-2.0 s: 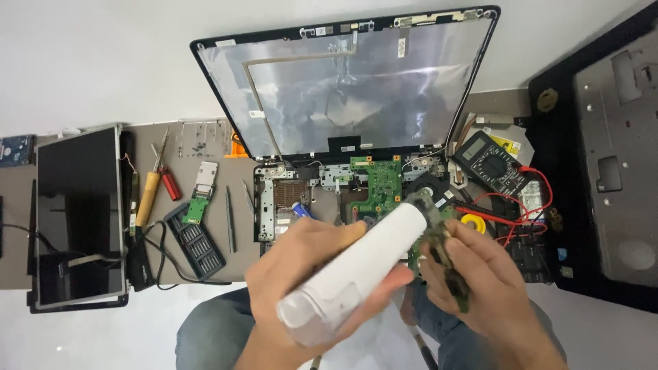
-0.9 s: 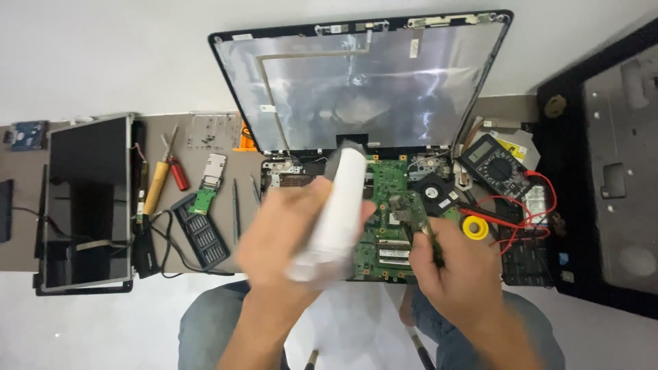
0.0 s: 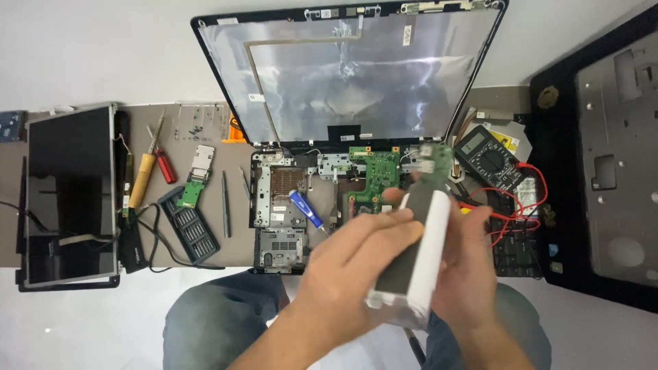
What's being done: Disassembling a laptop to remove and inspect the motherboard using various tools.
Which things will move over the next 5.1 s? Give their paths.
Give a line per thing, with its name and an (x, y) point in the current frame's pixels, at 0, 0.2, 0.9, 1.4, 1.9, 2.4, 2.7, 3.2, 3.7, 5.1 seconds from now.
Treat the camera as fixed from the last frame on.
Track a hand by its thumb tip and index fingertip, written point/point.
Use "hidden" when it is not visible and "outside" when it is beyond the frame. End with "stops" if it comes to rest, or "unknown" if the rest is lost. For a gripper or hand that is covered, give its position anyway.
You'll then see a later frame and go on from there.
white cleaning brush: (413, 252) (413, 267) (384, 264) (362, 258) (354, 256) (260, 256) (325, 259) (351, 259) (361, 273) (267, 196)
small green port circuit board: (437, 180) (440, 182) (449, 200) (431, 204) (413, 200) (424, 220) (403, 209) (378, 206) (369, 202) (395, 209)
left hand: (417, 275)/(416, 228) (409, 299)/(415, 241) (422, 268)/(392, 223) (406, 260)/(371, 216) (399, 264)/(367, 207) (304, 256)/(213, 215) (356, 293)/(320, 230) (370, 281)/(363, 225) (347, 283)/(349, 242) (304, 197)/(264, 182)
right hand: (487, 208)/(415, 179) (495, 208)/(426, 175) (465, 228)/(429, 187) (452, 228)/(408, 192) (430, 240)/(408, 209) (446, 227)/(393, 209) (398, 260)/(398, 212) (394, 260)/(394, 201) (387, 271)/(387, 202) (402, 232)/(400, 208)

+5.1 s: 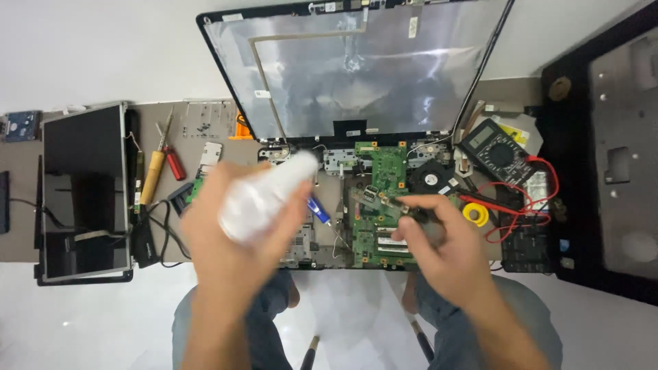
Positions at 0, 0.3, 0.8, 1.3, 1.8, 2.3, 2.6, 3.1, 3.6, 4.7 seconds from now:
white cleaning brush: (269, 193) (291, 243) (303, 217) (319, 195) (338, 195) (355, 195) (357, 207) (273, 177) (281, 178) hidden
small green port circuit board: (399, 206) (413, 198) (401, 191) (394, 184) (402, 185) (402, 203) (397, 199) (388, 192) (387, 190) (377, 208)
laptop lid with silver foil lining: (355, 72) (355, 72) (355, 72) (355, 72) (355, 72) (355, 72) (355, 72) (355, 72) (355, 72) (366, 145)
left hand: (306, 194)/(266, 179) (303, 225)/(281, 232) (311, 202)/(287, 205) (312, 177)/(324, 174) (322, 177)/(356, 184) (364, 211)/(346, 169) (367, 231)/(346, 183) (291, 194)/(266, 169) (288, 200)/(268, 185) (300, 176)/(319, 135)
right hand: (405, 229)/(404, 204) (415, 188)/(417, 184) (403, 182)/(399, 174) (401, 182)/(394, 175) (395, 192)/(399, 172) (386, 208)/(400, 203) (393, 211)/(411, 191) (378, 203)/(395, 196) (383, 203)/(392, 201) (380, 220)/(389, 216)

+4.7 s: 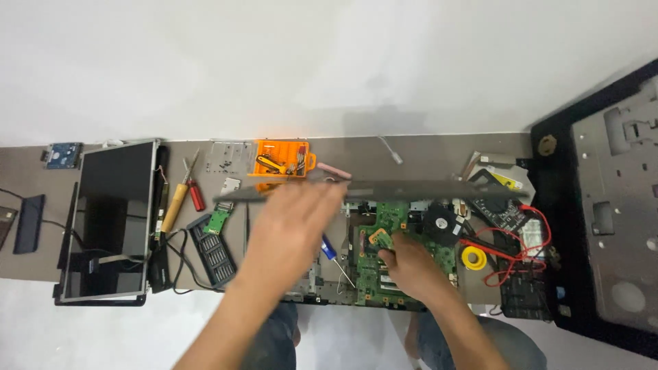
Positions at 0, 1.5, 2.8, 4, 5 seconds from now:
laptop lid with silver foil lining: (378, 190) (349, 204) (360, 137) (360, 148) (360, 148)
pink cleaning pen: (333, 171) (336, 172) (350, 79) (375, 238) (377, 253)
pink pen cap: (343, 175) (342, 177) (367, 81) (397, 231) (396, 250)
left hand: (325, 213)/(343, 182) (340, 183)/(316, 167) (368, 76)/(342, 62) (377, 255)/(376, 233) (354, 255)/(360, 253)
right hand: (386, 255)/(394, 251) (382, 257)/(388, 254) (380, 258)/(392, 258) (398, 241)/(390, 228) (395, 243)/(387, 237)

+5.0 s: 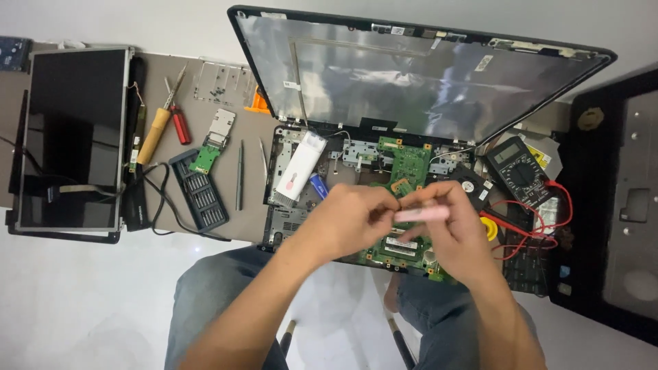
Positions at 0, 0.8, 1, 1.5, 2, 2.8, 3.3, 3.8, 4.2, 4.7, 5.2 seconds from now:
small green port circuit board: (404, 193) (404, 193) (404, 193) (404, 193) (404, 193) (404, 193) (404, 193) (404, 193) (404, 193) (404, 193) (429, 202)
pink cleaning pen: (413, 215) (415, 213) (413, 213) (405, 217) (407, 233) (425, 200) (423, 204) (414, 207) (376, 181) (335, 158) (379, 179)
pink pen cap: (434, 213) hidden hidden hidden (406, 257) (440, 184) (439, 197) (428, 204) (420, 207) hidden hidden
left hand: (385, 214)/(392, 212) (408, 222)/(408, 212) (405, 218)/(405, 214) (401, 225)/(397, 221) (403, 226)/(398, 222) (410, 229)/(405, 217) (402, 213)/(406, 209) (393, 210)/(391, 212) (371, 187)/(379, 187) (327, 152)/(339, 160) (378, 172)/(378, 180)
right hand: (428, 204)/(419, 196) (475, 183)/(419, 166) (461, 195)/(417, 165) (446, 203)/(407, 166) (400, 245)/(402, 188) (443, 191)/(415, 190) (425, 208)/(419, 196) (408, 213)/(409, 204) (408, 203)/(405, 199) (393, 209)/(407, 202) (437, 205)/(429, 201)

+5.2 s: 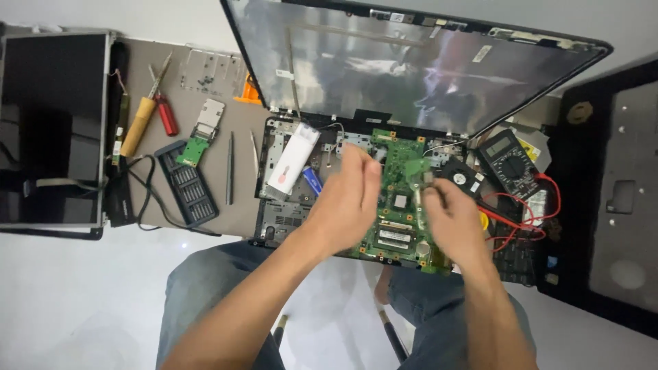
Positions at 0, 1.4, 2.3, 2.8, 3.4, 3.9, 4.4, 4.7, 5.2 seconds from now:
small green port circuit board: (421, 193) (479, 156) (458, 161) (446, 161) (448, 163) (451, 161) (499, 161) (517, 155) (513, 161)
pink cleaning pen: (372, 170) (433, 203) (422, 193) (400, 169) (388, 194) (389, 178) (401, 210) (446, 240) (429, 233)
left hand: (372, 162)/(371, 170) (408, 226)/(431, 172) (391, 229)/(417, 188) (374, 206)/(389, 160) (380, 210)/(381, 188) (383, 194)/(381, 174) (396, 228)/(398, 184) (419, 259)/(439, 229) (421, 246)/(416, 223)
right hand: (428, 196)/(420, 192) (516, 163)/(459, 144) (473, 187)/(450, 104) (454, 205)/(455, 114) (457, 173)/(469, 123) (458, 167)/(472, 122) (517, 148)/(469, 122) (535, 143)/(485, 124) (535, 163)/(515, 134)

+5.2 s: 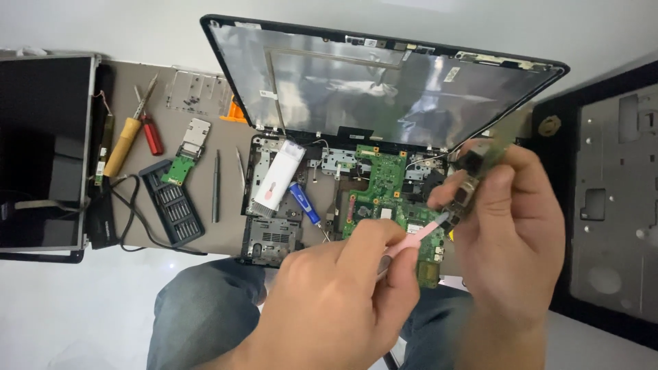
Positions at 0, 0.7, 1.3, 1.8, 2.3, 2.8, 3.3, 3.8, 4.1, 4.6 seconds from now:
small green port circuit board: (477, 175) (500, 166) (494, 165) (487, 166) (481, 165) (500, 163) (495, 175) (511, 173) (519, 169) (494, 178)
pink cleaning pen: (407, 244) (430, 238) (433, 241) (433, 244) (430, 245) (431, 244) (450, 246) (454, 251) (460, 255) (443, 228)
left hand: (401, 256)/(394, 234) (416, 257)/(416, 244) (412, 253)/(413, 265) (411, 255)/(417, 248) (407, 256)/(407, 278) (410, 262)/(410, 248) (425, 261)/(431, 251) (429, 263)/(434, 259) (437, 275)/(445, 257) (417, 245)/(421, 233)
right hand: (501, 175)/(483, 149) (519, 172)/(500, 140) (509, 166)/(481, 136) (512, 168)/(491, 138) (500, 171)/(485, 146) (519, 164)/(508, 141) (510, 177)/(508, 158) (536, 169)/(526, 160) (545, 169)/(537, 167) (515, 175)/(511, 165)

